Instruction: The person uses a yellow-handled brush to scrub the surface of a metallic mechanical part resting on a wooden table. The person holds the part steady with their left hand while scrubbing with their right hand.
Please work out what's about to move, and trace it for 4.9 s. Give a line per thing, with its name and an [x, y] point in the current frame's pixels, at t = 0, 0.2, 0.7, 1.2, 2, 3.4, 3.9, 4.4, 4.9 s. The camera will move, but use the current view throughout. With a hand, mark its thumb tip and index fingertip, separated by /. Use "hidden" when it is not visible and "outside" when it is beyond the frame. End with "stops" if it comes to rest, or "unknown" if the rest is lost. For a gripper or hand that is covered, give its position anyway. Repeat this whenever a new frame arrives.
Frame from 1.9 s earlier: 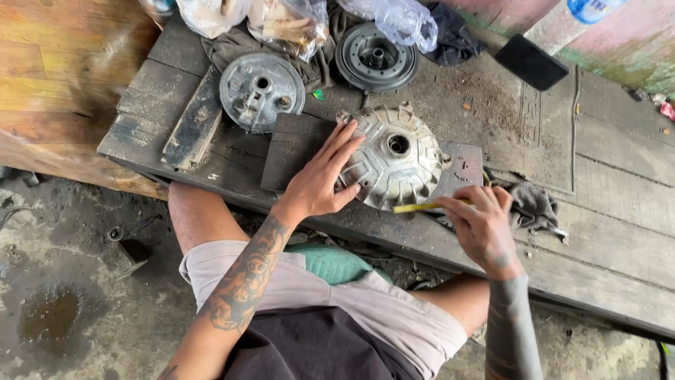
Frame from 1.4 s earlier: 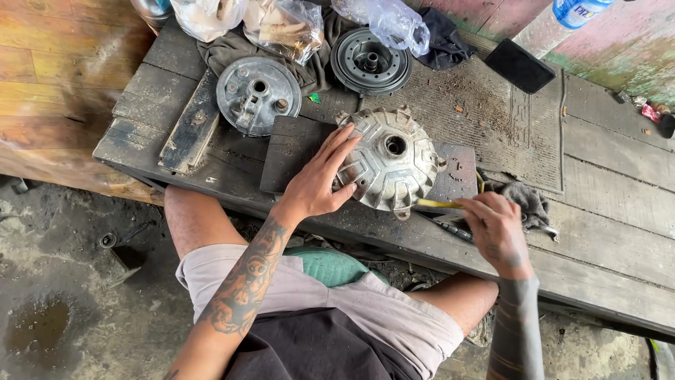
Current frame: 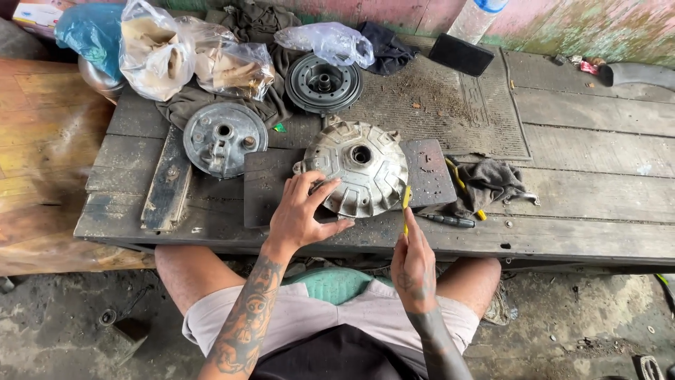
yellow-handled brush: [406, 214] [405, 202] [413, 206] [405, 207] [421, 220] [406, 217] [411, 217] [433, 216] [403, 215]
left hand: [352, 223]/[339, 183] [352, 223]/[340, 182] [351, 221]/[340, 181] [352, 220]/[338, 181] [328, 210]/[327, 173] [326, 209]/[327, 173] [326, 210]/[327, 173] [323, 207]/[327, 170] [317, 204]/[324, 169]
right hand: [404, 236]/[410, 204] [403, 231]/[406, 202] [413, 237]/[411, 207] [408, 239]/[406, 208] [423, 229]/[416, 214] [414, 226]/[404, 213] [419, 227]/[409, 215] [443, 230]/[433, 216] [404, 231]/[402, 213]

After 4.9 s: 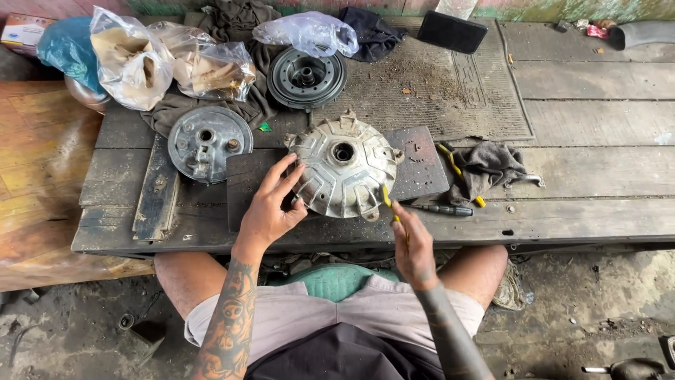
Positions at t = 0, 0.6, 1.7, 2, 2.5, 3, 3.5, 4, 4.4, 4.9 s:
yellow-handled brush: [392, 208] [407, 214] [385, 210] [399, 198] [388, 191] [406, 148] [366, 191] [403, 140] [388, 155] [409, 156]
left hand: [300, 203]/[304, 167] [300, 201]/[305, 166] [300, 204]/[305, 169] [302, 201]/[306, 166] [300, 200]/[305, 165] [286, 179]/[294, 158] [326, 216]/[296, 157] [324, 212]/[294, 156] [320, 208]/[297, 158] [317, 201]/[296, 154]
right hand: [395, 224]/[391, 206] [415, 229]/[409, 213] [403, 223]/[387, 209] [422, 212]/[399, 199] [405, 194]/[385, 188] [414, 154]/[410, 149] [371, 190]/[370, 192] [414, 146]/[408, 140] [396, 158]/[389, 162] [417, 161]/[415, 161]

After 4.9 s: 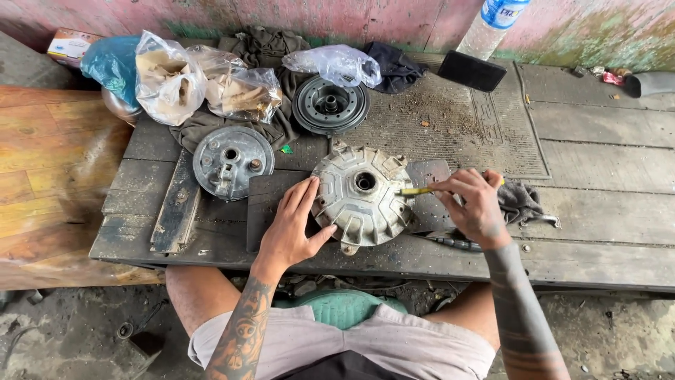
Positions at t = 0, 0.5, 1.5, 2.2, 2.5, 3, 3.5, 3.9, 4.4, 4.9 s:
yellow-handled brush: [428, 190] [430, 196] [389, 213] [407, 182] [400, 190] [392, 194] [385, 198] [403, 189] [395, 191] [381, 200]
right hand: [436, 195]/[434, 195] [436, 202]/[434, 204] [395, 214]/[393, 217] [412, 190]/[412, 190] [409, 195]/[409, 196] [402, 199]/[401, 200] [393, 205]/[389, 201] [406, 194]/[404, 193] [404, 194]/[399, 198] [388, 205]/[386, 204]

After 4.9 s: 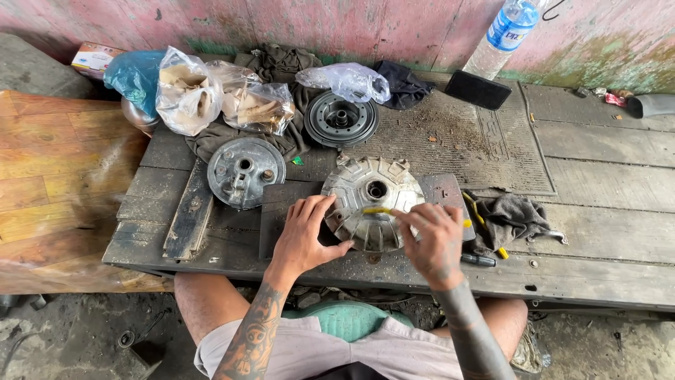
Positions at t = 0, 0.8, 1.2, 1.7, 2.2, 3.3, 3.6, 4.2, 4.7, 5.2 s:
yellow-handled brush: [391, 211] [395, 216] [419, 197] [409, 207] [395, 219] [391, 217] [395, 214] [401, 207] [389, 215] [388, 218]
left hand: [349, 245]/[335, 197] [346, 244]/[334, 195] [341, 240]/[334, 192] [333, 222]/[332, 189] [353, 250]/[336, 193] [336, 222]/[334, 192] [353, 239]/[333, 191] [332, 214]/[330, 187] [351, 241]/[333, 191] [331, 219]/[334, 190]
right hand: [399, 216]/[396, 216] [404, 224]/[404, 228] [427, 204]/[425, 207] [416, 213]/[415, 217] [399, 226]/[400, 226] [396, 223]/[396, 220] [399, 218]/[400, 218] [406, 214]/[409, 212] [395, 222]/[396, 222] [393, 224]/[394, 220]

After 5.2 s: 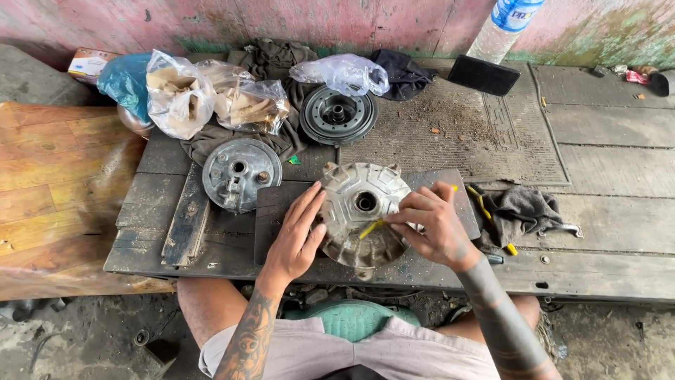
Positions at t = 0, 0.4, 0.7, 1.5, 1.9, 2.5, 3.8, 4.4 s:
yellow-handled brush: [384, 221] [398, 206] [387, 211] [386, 223] [393, 211] [407, 210] [385, 247] [384, 252]
left hand: [324, 224]/[327, 193] [318, 216]/[324, 190] [332, 225]/[324, 191] [327, 220]/[326, 190] [318, 210]/[319, 184] [321, 214]/[322, 190] [339, 256]/[336, 220] [338, 257]/[336, 228]
right hand: [389, 226]/[390, 222] [403, 210]/[404, 206] [393, 215]/[396, 215] [392, 227]/[393, 228] [402, 214]/[403, 213] [415, 212]/[413, 212] [395, 253]/[397, 258] [392, 262]/[387, 256]

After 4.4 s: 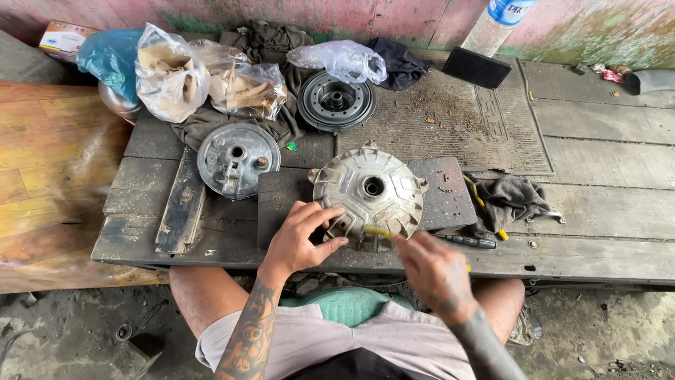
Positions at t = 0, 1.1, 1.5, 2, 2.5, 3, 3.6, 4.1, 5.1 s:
yellow-handled brush: [391, 236] [393, 220] [397, 225] [391, 224] [386, 234] [389, 247] [385, 236] [388, 220] [388, 221]
right hand: [399, 246]/[394, 240] [408, 249]/[398, 222] [410, 244]/[399, 228] [399, 249]/[394, 225] [394, 258]/[385, 235] [396, 270]/[386, 250] [397, 260]/[385, 241] [396, 243]/[385, 224] [399, 241]/[387, 221]

